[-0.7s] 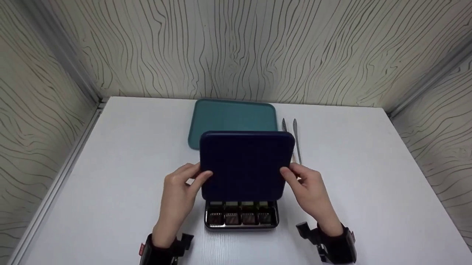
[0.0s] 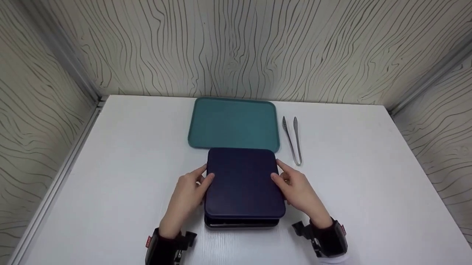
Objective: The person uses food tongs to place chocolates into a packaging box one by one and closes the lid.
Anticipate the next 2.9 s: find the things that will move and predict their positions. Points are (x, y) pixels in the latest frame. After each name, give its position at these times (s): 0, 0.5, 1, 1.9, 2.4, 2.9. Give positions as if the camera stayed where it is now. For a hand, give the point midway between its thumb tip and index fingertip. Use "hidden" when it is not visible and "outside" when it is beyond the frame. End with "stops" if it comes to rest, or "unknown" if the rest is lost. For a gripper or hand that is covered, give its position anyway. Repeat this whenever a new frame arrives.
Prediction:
dark blue square box lid: (243, 182) (243, 188) (242, 190) stops
left hand: (218, 176) (217, 182) (217, 187) (215, 191) (217, 194) (226, 165)
right hand: (279, 173) (277, 179) (277, 184) (267, 192) (265, 193) (262, 168)

